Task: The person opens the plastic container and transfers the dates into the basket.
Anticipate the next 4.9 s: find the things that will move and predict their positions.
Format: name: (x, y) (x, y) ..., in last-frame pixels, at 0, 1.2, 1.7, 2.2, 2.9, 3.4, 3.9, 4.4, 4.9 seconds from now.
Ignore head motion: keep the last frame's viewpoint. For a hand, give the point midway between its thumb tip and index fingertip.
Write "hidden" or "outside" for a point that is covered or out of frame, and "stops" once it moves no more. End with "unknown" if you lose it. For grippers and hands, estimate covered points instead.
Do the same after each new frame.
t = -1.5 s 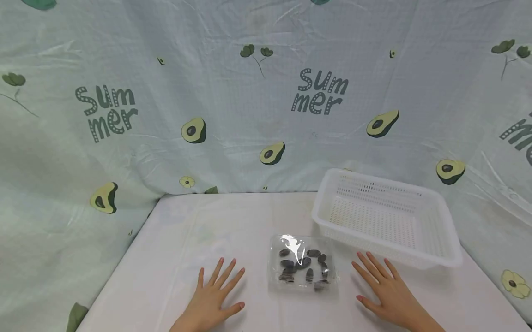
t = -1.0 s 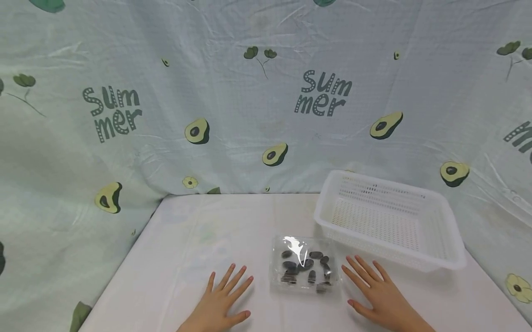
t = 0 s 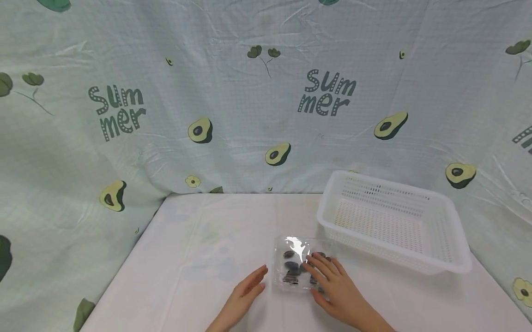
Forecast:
right hand: (302, 275) (274, 281) (273, 282) (272, 282) (273, 279) (275, 281) (309, 286) (333, 286) (337, 290)

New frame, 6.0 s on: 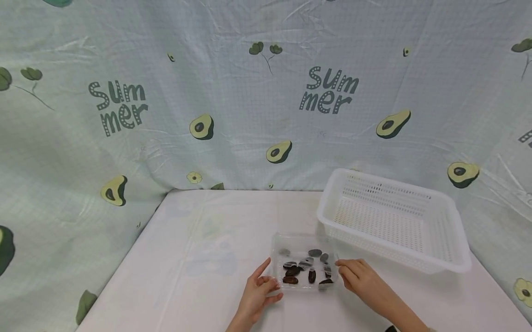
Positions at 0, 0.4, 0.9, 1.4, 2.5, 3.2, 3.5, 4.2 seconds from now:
dark brown date: (306, 263) (306, 263) (306, 263) (306, 263) (301, 265) (301, 264) (306, 260) (347, 249)
right hand: (335, 274) (337, 251) (339, 228) (318, 244) (299, 268) (299, 263) (301, 260) (341, 250)

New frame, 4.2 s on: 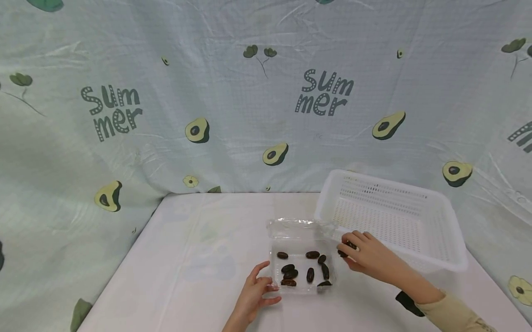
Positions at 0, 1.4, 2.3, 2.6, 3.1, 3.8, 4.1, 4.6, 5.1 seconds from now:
dark brown date: (344, 251) (367, 194) (352, 210) stops
dark brown date: (310, 275) (310, 275) (310, 275) (310, 275) (310, 275) (310, 275) (311, 278) (309, 277) (320, 272)
right hand: (339, 252) (364, 195) (363, 199) (359, 210) (339, 248) (306, 278) (307, 281) (306, 279) (315, 273)

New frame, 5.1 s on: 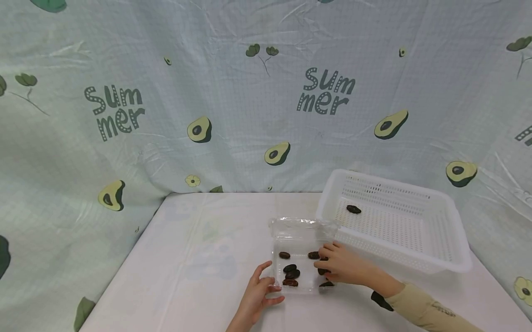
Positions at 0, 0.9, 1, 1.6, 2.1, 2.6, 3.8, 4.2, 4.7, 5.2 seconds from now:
dark brown date: (322, 270) (383, 212) (386, 205) (380, 188) (375, 191) (374, 218) stops
right hand: (317, 272) (377, 215) (380, 208) (375, 192) (371, 194) (371, 195) (331, 247) (297, 265) (284, 271) (287, 271)

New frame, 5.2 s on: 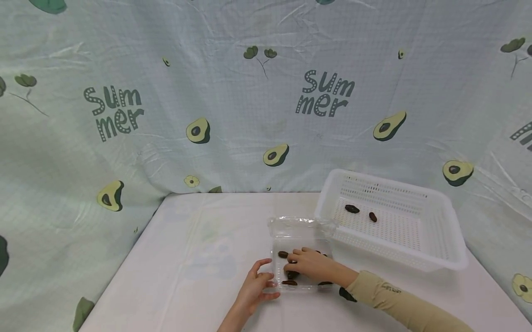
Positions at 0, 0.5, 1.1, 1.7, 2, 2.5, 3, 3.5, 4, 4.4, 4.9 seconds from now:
dark brown date: (291, 264) (294, 260) (320, 258) (370, 223) (388, 197) (380, 187) (377, 190) (375, 212) stops
right hand: (286, 271) (290, 268) (318, 260) (366, 226) (377, 200) (377, 189) (374, 193) (375, 196) (366, 204) (354, 232) (313, 258)

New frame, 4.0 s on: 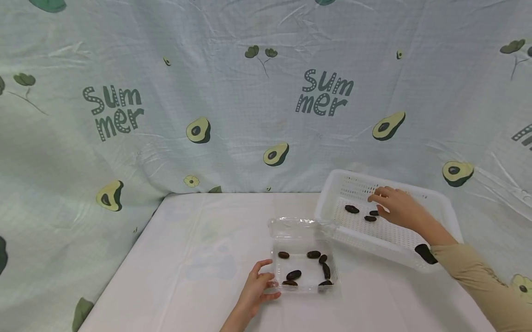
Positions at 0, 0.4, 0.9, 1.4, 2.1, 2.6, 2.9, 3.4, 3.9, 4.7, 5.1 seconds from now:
dark brown date: (293, 275) (293, 275) (293, 275) (293, 275) (293, 276) (296, 274) (310, 269) (350, 244) (377, 193) (379, 188) (372, 195)
right hand: (366, 205) (354, 232) (313, 258) (288, 274) (288, 279) (293, 276) (308, 270) (348, 243) (372, 196) (376, 190) (369, 195)

